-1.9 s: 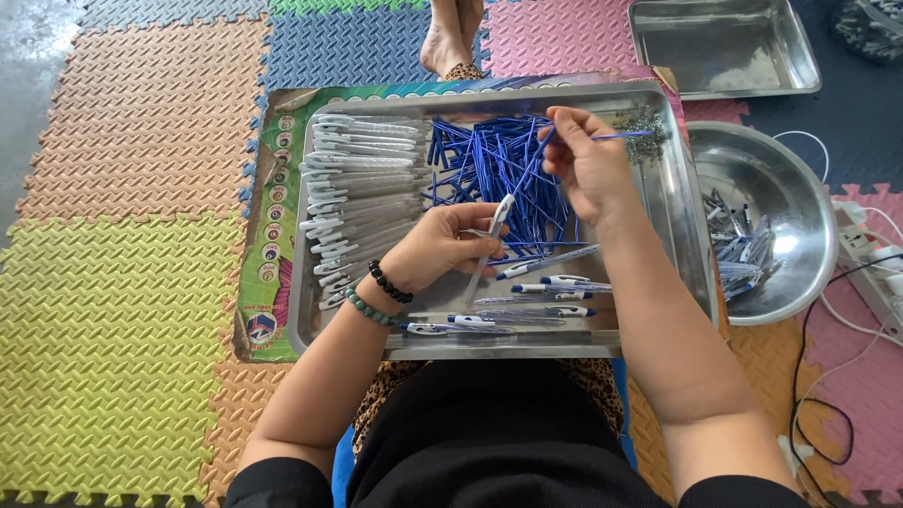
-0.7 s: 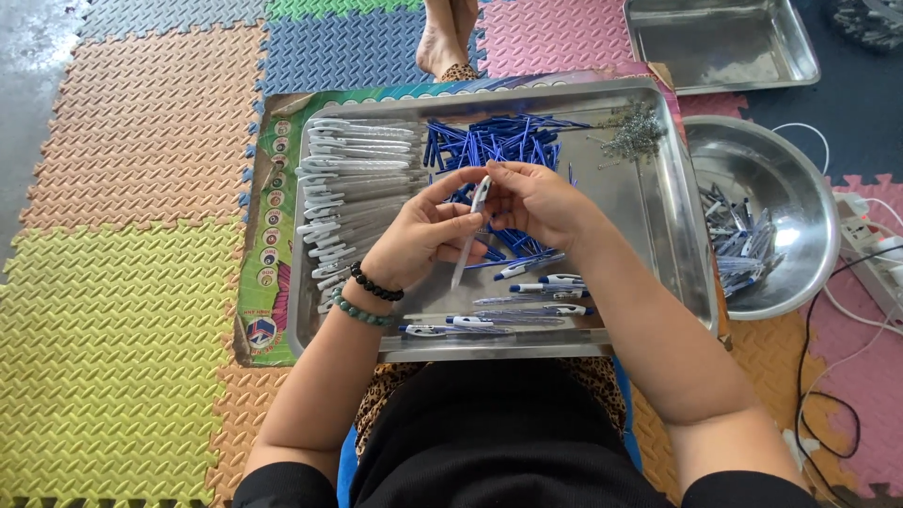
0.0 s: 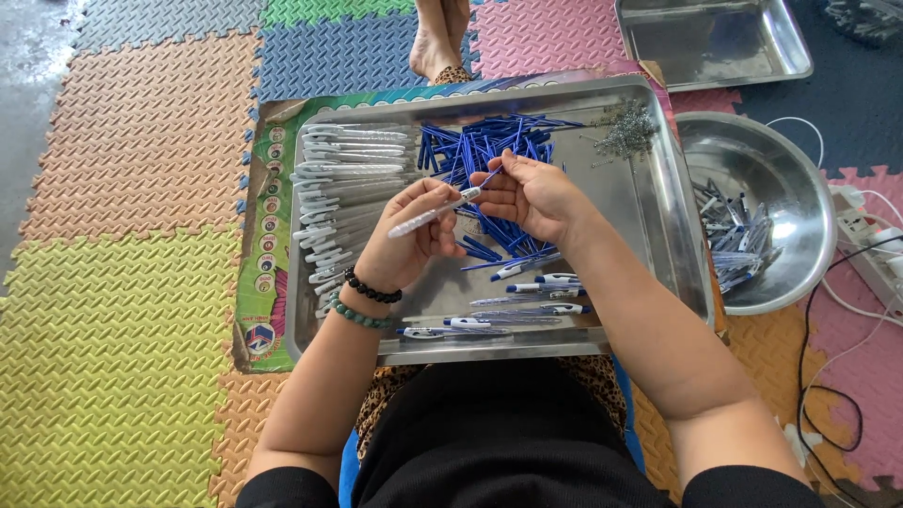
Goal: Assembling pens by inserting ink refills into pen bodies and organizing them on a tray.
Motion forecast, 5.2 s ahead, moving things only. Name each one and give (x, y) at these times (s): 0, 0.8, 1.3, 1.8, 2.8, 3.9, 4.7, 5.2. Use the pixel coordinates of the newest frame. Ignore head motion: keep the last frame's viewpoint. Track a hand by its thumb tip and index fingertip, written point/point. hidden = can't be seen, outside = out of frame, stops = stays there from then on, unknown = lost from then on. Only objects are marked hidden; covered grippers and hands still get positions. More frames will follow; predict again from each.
clear pen barrel with white clip: (433, 213) (385, 173) (365, 254) hidden hidden hidden hidden hidden
clear pen with white clip: (539, 261) (539, 261) (539, 261) (539, 261) (447, 212) (454, 214) (461, 221) (465, 244)
thin blue rod: (487, 179) (551, 130) (674, 94) (687, 64) (521, 150) (493, 194) (527, 168) (533, 166)
left hand: (439, 186)/(452, 192) (374, 186)/(381, 170) (344, 261)/(337, 251) (471, 269)/(470, 259) (430, 169)/(439, 155) (427, 170)/(438, 150) (448, 184)/(457, 170) (468, 204)/(476, 198)
right hand: (510, 150)/(496, 165) (584, 105)/(568, 119) (687, 74)/(672, 87) (696, 51)/(675, 66) (479, 165)/(493, 156) (455, 204)/(461, 194) (488, 168)/(485, 153) (482, 160)/(478, 170)

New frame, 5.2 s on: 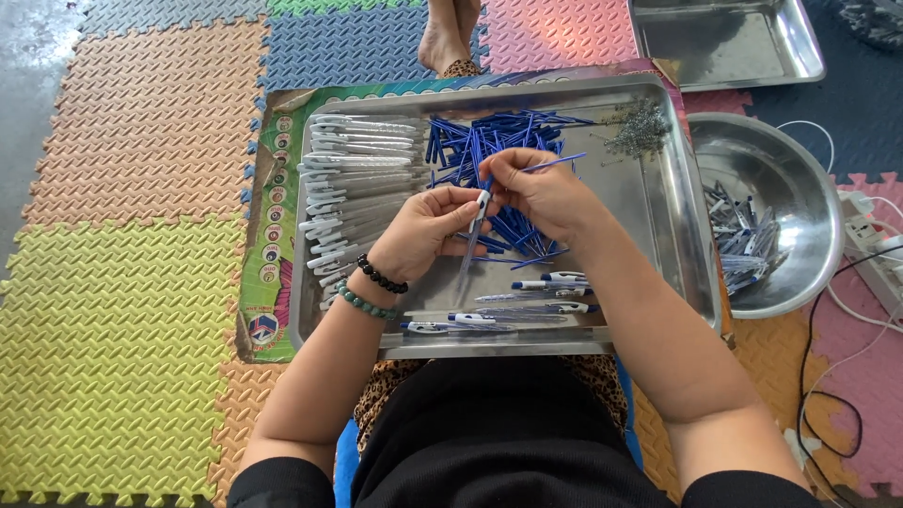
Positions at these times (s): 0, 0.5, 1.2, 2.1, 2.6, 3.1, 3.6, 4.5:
clear pen with white clip: (471, 243) (462, 239) (444, 238) (422, 221) (422, 240) (364, 184) (366, 194) hidden
thin blue rod: (542, 165) hidden hidden (464, 199) (539, 152) (625, 98) (673, 93) (598, 77)
left hand: (475, 202)/(483, 196) (465, 197)/(476, 179) (456, 189)/(467, 181) (446, 187)/(459, 192) (447, 198)/(453, 204) (319, 173)/(317, 168) (321, 191)/(306, 188) (432, 329)/(431, 319)
right hand: (490, 159)/(486, 168) (500, 170)/(527, 135) (479, 169)/(456, 195) (472, 186)/(457, 183) (467, 199)/(456, 179) (607, 103)/(605, 91) (660, 102)/(655, 91) (591, 86)/(585, 98)

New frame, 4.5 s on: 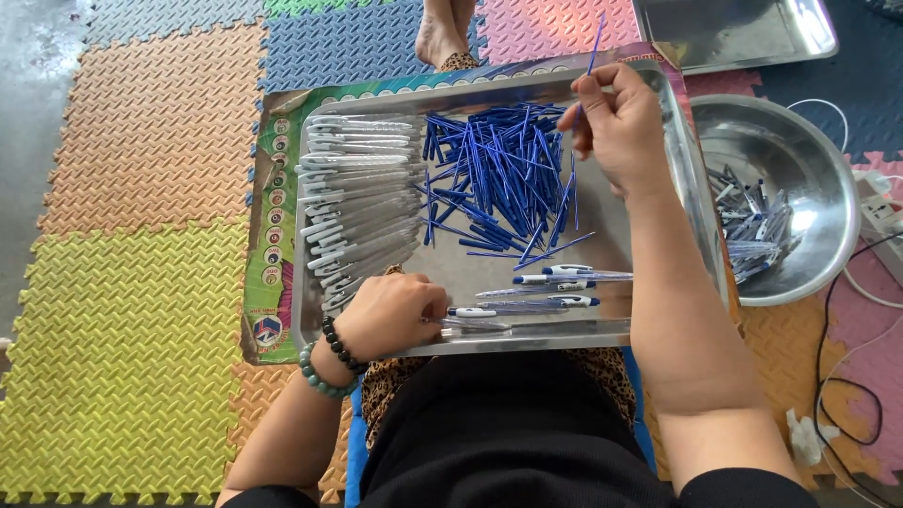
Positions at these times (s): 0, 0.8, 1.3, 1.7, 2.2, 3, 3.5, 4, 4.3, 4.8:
clear pen with white clip: (459, 326) (471, 185) (462, 204) (460, 204) (460, 202) (479, 228) (485, 247) (471, 232) (466, 239) (465, 239)
thin blue rod: (590, 68) (538, 150) (512, 174) (508, 179) (502, 187) (539, 157) (584, 133) (547, 155) (537, 164) (551, 150)
blue ink refill: hidden hidden hidden hidden hidden (483, 191) (520, 155) hidden hidden hidden
left hand: (433, 329)/(432, 319) (457, 182)/(434, 152) (474, 203)/(451, 150) (471, 199)/(446, 148) (469, 200)/(442, 149) (486, 229)/(477, 184) (496, 259)/(499, 202) (484, 240)/(475, 173) (479, 227)/(468, 169) (473, 229)/(476, 176)
right hand: (581, 77)/(578, 90) (479, 175)/(495, 163) (466, 190)/(476, 182) (466, 195)/(472, 186) (461, 195)/(469, 188) (476, 161)/(492, 177) (545, 109)/(529, 120) (495, 155)/(508, 167) (480, 163)/(481, 187) (504, 144)/(489, 157)

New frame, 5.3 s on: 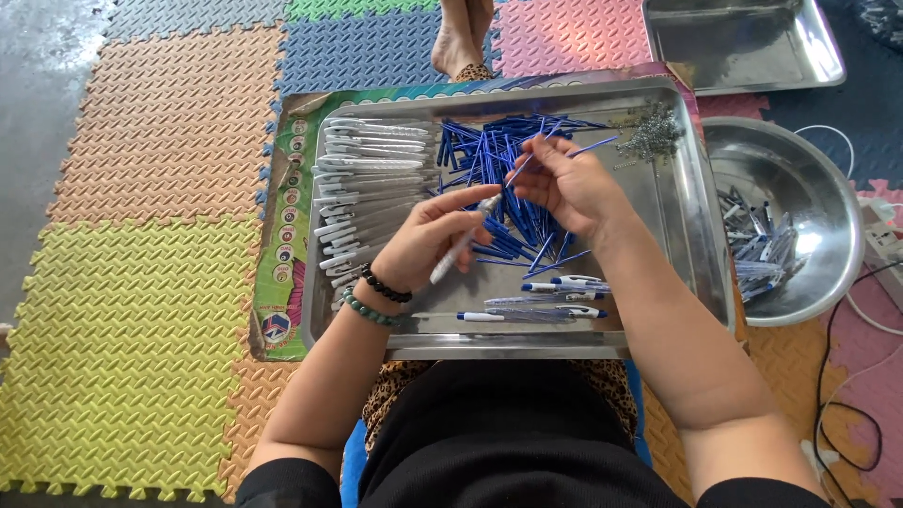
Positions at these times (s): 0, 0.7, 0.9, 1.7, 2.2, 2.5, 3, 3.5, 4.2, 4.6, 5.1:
clear pen with white clip: (463, 240) (368, 193) (367, 202) hidden hidden hidden hidden hidden hidden hidden hidden
clear pen with white clip: (571, 288) (571, 288) (571, 288) (574, 285) (501, 217) (475, 214) (476, 209) (475, 208) (489, 232) stops
thin blue rod: (586, 148) (693, 88) (657, 119) (594, 104) (595, 130) (540, 174) (525, 186) (516, 198) (549, 170) (552, 168) (553, 159)
left hand: (474, 216)/(489, 184) (350, 187)/(337, 196) (348, 193)/(335, 204) (542, 292)/(534, 281) (490, 188)/(489, 181) (454, 170)/(468, 158) (453, 170)/(468, 154) (456, 174)/(464, 157) (486, 194)/(494, 180) (488, 199)/(497, 189) (488, 200)/(498, 191)
right hand: (544, 133)/(531, 148) (684, 87)/(684, 99) (623, 111)/(620, 110) (550, 141)/(565, 126) (534, 138)/(547, 141) (485, 195)/(495, 182) (478, 203)/(483, 190) (474, 200)/(483, 192) (490, 164)/(499, 178) (501, 167)/(501, 175) (507, 166)/(497, 170)

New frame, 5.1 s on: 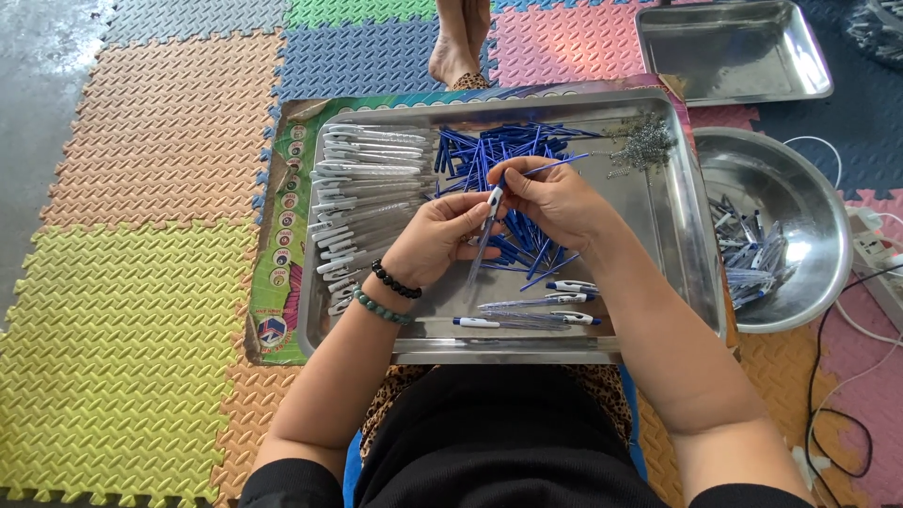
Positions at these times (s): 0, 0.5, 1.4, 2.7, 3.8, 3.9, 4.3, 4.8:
clear pen with white clip: (484, 241) (479, 245) (464, 240) (422, 202) hidden hidden hidden hidden
clear pen with white clip: (536, 302) (536, 302) (536, 302) (536, 302) (536, 302) (536, 302) (552, 289) (495, 202)
thin blue rod: (550, 165) (545, 166) hidden (592, 123) (689, 87) (667, 89) (629, 99) (565, 145)
left hand: (486, 204)/(496, 195) (487, 208)/(492, 196) (469, 196)/(478, 187) (384, 175)/(380, 168) (500, 304)/(494, 293) (513, 301)/(504, 292) (544, 291)/(551, 284) (484, 184)/(492, 162)
right hand: (505, 171)/(495, 175) (499, 179)/(496, 185) (508, 171)/(535, 131) (587, 113)/(588, 111) (698, 76)/(675, 94) (672, 79)/(651, 93) (580, 119)/(592, 112) (514, 160)/(528, 152)

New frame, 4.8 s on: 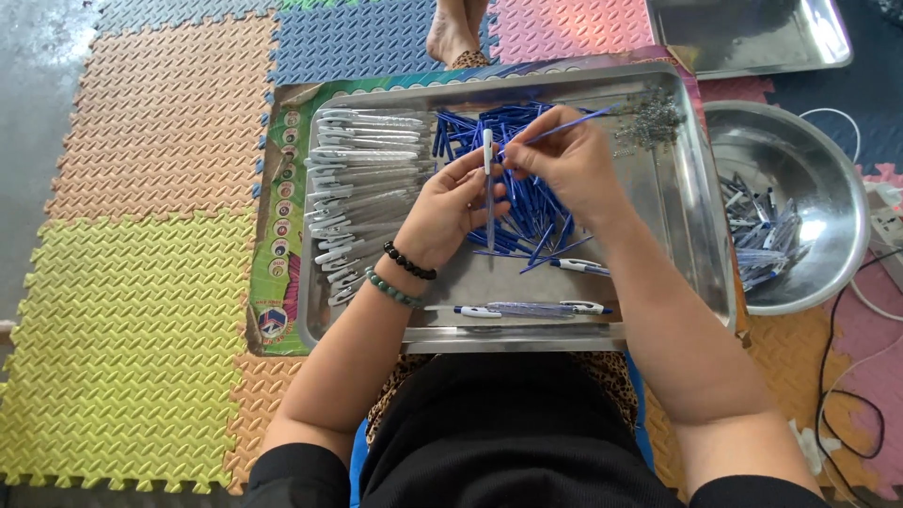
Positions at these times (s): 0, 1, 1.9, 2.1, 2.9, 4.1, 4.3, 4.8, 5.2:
clear pen with white clip: (490, 190) (486, 185) (507, 222) (500, 216) (495, 214) (388, 185) (378, 220) hidden hidden
thin blue rod: (562, 128) (529, 161) (627, 110) (666, 97) (515, 158) hidden hidden hidden hidden
blue ink refill: (490, 190) (485, 185) (548, 139) (585, 119) hidden hidden hidden hidden hidden
blue ink refill: hidden hidden hidden hidden hidden hidden (530, 252) (553, 222) (678, 121)
left hand: (480, 172)/(489, 149) (475, 171)/(474, 144) (503, 206)/(523, 180) (499, 200)/(516, 165) (488, 191)/(506, 165) (364, 199)/(360, 196) (348, 227)/(345, 225) (446, 280)/(441, 276) (466, 325)/(469, 309)
right hand: (509, 147)/(524, 138) (484, 159)/(494, 159) (580, 96)/(562, 96) (617, 80)/(601, 86) (522, 137)/(506, 161) (529, 249)/(529, 242) (542, 267)/(526, 261) (546, 233)/(547, 230) (665, 145)/(671, 148)

